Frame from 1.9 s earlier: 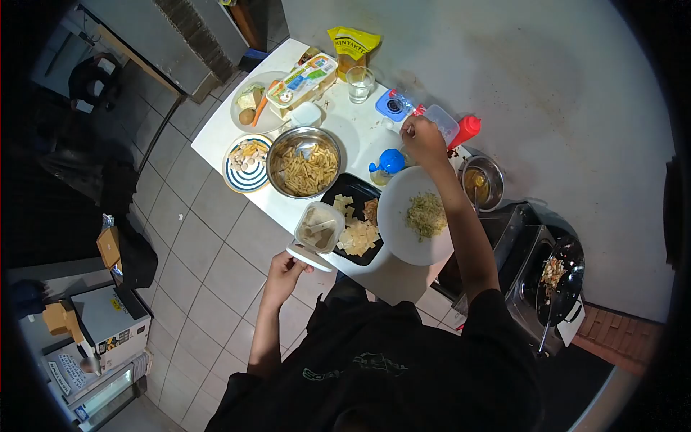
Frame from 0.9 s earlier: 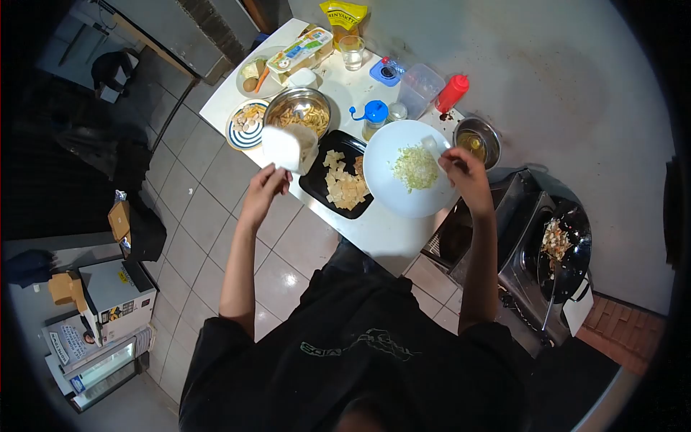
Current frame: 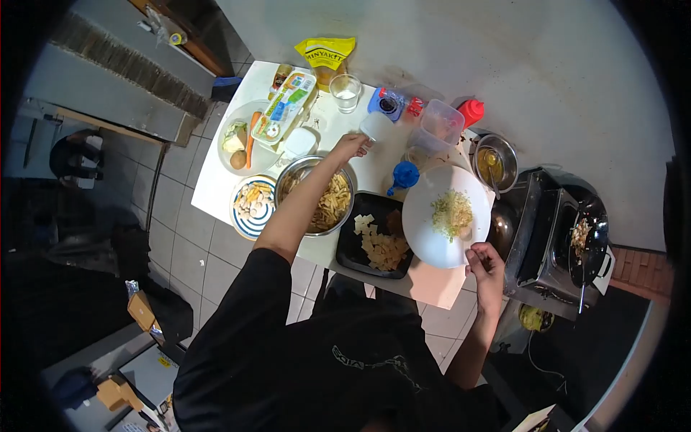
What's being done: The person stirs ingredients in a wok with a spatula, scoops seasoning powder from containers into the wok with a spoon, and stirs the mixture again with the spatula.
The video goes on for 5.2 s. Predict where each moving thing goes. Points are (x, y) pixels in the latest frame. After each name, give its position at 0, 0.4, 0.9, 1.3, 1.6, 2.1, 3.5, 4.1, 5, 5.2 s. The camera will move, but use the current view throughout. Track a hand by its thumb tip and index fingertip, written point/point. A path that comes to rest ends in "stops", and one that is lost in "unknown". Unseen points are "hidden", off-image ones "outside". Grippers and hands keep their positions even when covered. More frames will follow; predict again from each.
lidded plastic container of white seasoning: (299, 143) (299, 143) (299, 144) (306, 136) (313, 126) (329, 142) (331, 129) (331, 124) (352, 177) (351, 175)
small white plastic spoon: (466, 238) (455, 233) (450, 227) (451, 233) (452, 233) (428, 214) hidden hidden hidden hidden
left hand: (365, 133)/(369, 139) (355, 140)/(339, 138) (294, 153)/(284, 158) (299, 141)/(300, 150) (300, 136)/(303, 143) (312, 159)/(317, 153) (322, 137)/(320, 145) (323, 128)/(324, 135) (318, 197)/(325, 186) (318, 203)/(327, 187)
right hand: (468, 250)/(469, 249) (456, 242)/(457, 243) (450, 237)/(452, 237) (453, 243)/(454, 244) (453, 242)/(454, 243) (433, 228)/(438, 223) (442, 222)/(436, 224) (443, 225)/(437, 226) (380, 178)/(376, 168) (383, 164)/(379, 156)

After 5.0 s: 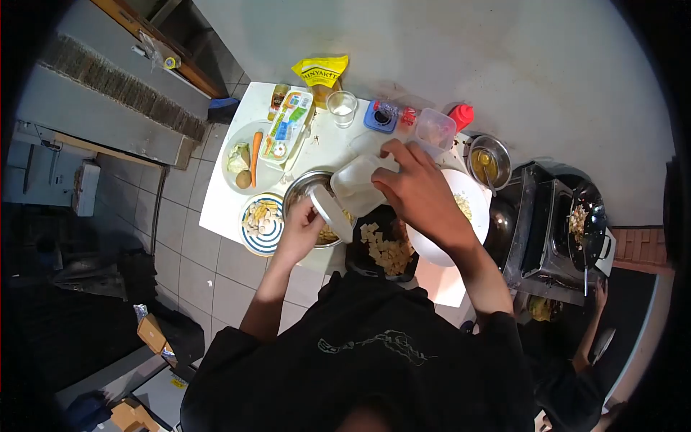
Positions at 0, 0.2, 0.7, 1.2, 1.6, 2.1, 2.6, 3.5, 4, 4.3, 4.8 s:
lidded plastic container of white seasoning: (357, 188) (356, 187) (358, 185) (375, 192) (390, 205) (412, 215) (410, 217) (403, 246) (405, 256) (419, 262) (420, 255)
small white plastic spoon: hidden hidden hidden (376, 201) (395, 210) (418, 220) (422, 223) (421, 252) (407, 245) (428, 251) (425, 245)
left hand: (328, 209)/(334, 198) (329, 215)/(337, 199) (336, 213)/(338, 200) (353, 222)/(357, 208) (365, 233)/(369, 220) (384, 241)/(390, 228) (379, 244)/(387, 231) (378, 281)/(377, 259) (384, 291)/(383, 274) (400, 298)/(401, 286) (402, 293)/(396, 274)
right hand: (385, 187)/(381, 178) (387, 174)/(382, 167) (393, 182)/(390, 170) (393, 200)/(396, 194) (411, 224)/(412, 214) (436, 228)/(446, 222) (441, 233)/(443, 225) (435, 257)/(441, 252) (594, 397)/(574, 398) outside/(581, 429) unknown

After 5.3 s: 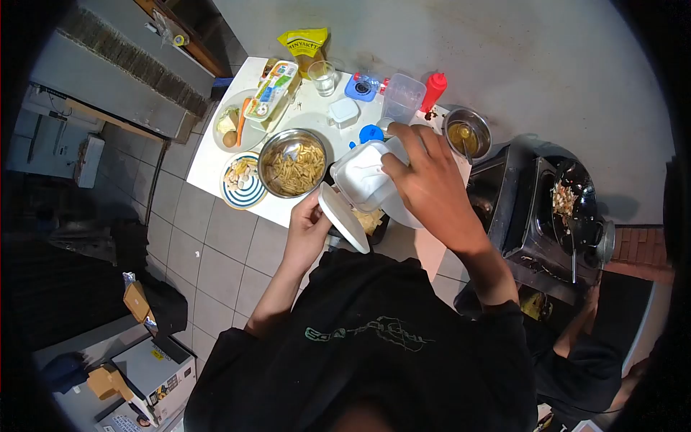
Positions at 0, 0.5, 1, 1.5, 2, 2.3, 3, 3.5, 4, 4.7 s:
lidded plastic container of beige seasoning: (343, 112) (343, 112) (343, 112) (343, 112) (339, 110) (346, 120) (365, 79) (427, 196) (422, 204) (422, 203)
lidded plastic container of white seasoning: (364, 179) (365, 175) (363, 172) (353, 185) (275, 196) (239, 212) (263, 166) (296, 161) (320, 184) (435, 220)
small white plastic spoon: (370, 168) (377, 156) (373, 156) (314, 180) (277, 196) (244, 212) (268, 168) (302, 165) (325, 189) (457, 229)
left hand: (337, 206)/(341, 189) (342, 203)/(348, 193) (342, 198)/(347, 190) (334, 213)/(339, 204) (255, 214)/(256, 207) (228, 234)/(222, 228) (230, 187)/(234, 175) (273, 185)/(268, 170) (296, 211)/(292, 198) (412, 243)/(416, 231)
right hand: (399, 168)/(394, 155) (389, 171)/(399, 148) (405, 177)/(395, 160) (365, 203)/(363, 191) (337, 115)/(319, 91) (350, 126)/(325, 103) (366, 90)/(341, 44) (426, 207)/(426, 170) (422, 215)/(430, 178) (460, 257)/(459, 245)

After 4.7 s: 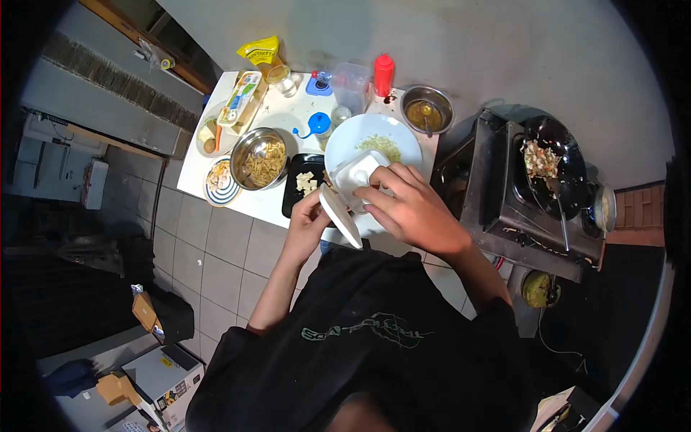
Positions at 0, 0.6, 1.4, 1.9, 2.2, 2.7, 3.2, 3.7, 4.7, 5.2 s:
lidded plastic container of white seasoning: (358, 181) (432, 208) (544, 216) (555, 216) (562, 212) (564, 208) (565, 207) (562, 205) (554, 198) (561, 207)
small white plastic spoon: (361, 178) (438, 213) (560, 216) (572, 217) (573, 208) (572, 207) (575, 203) (568, 198) (580, 196) (569, 206)
left hand: (336, 206)/(340, 194) (409, 230)/(412, 213) (529, 227)/(529, 225) (545, 231)/(544, 220) (554, 226)/(552, 223) (554, 222)/(552, 221) (556, 221)/(554, 220) (552, 218)/(550, 218) (545, 211)/(542, 210) (553, 221)/(551, 218)
right hand: (372, 209)/(367, 194) (462, 211)/(467, 203) (569, 214)/(567, 216) (582, 213)/(580, 217) (578, 212)/(578, 211) (584, 203)/(579, 204) (585, 202)/(583, 204) (580, 194)/(575, 195) (589, 197)/(589, 196) (579, 202)/(576, 203)

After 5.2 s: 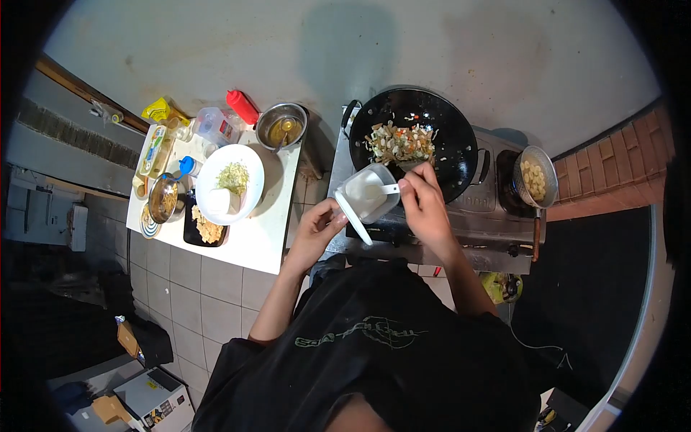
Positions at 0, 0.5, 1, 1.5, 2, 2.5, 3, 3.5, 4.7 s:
small white plastic spoon: (384, 190) (391, 190) (394, 187) (410, 169) (467, 137) (384, 193) (390, 190) (391, 182) (364, 196)
right hand: (402, 180)/(404, 183) (411, 182)/(409, 183) (413, 179)/(415, 181) (433, 163)/(429, 168) (482, 136)/(487, 139) (396, 190)/(402, 189) (407, 179)/(406, 182) (415, 172)/(412, 173) (377, 190)/(382, 190)

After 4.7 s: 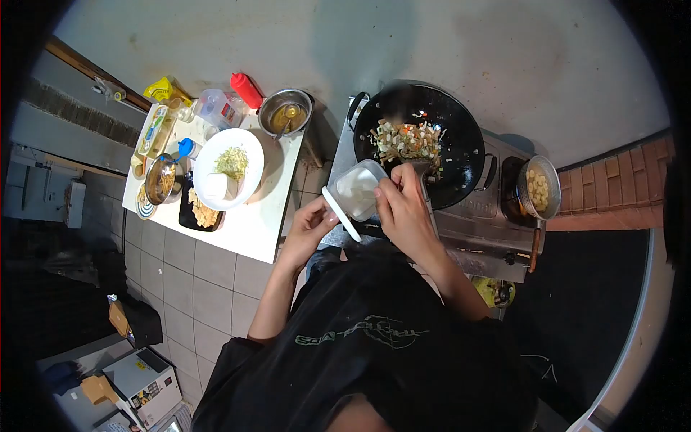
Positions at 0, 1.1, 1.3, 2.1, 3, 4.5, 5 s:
lidded plastic container of white seasoning: (358, 191) (351, 187) (350, 189) (335, 201) (180, 196) (183, 129) (183, 129)
small white plastic spoon: (366, 193) (373, 178) (374, 178) (421, 107) hidden hidden hidden
left hand: (338, 214)/(344, 202) (330, 210)/(335, 203) (327, 213)/(332, 204) (316, 227)/(317, 213) (171, 215)/(183, 216) (146, 129)/(143, 125) (211, 189)/(192, 172)
right hand: (380, 189)/(385, 189) (394, 169)/(395, 173) (398, 168)/(396, 173) (430, 101)/(436, 102) (276, 183)/(279, 182) (226, 195)/(227, 188) (284, 205)/(282, 194)

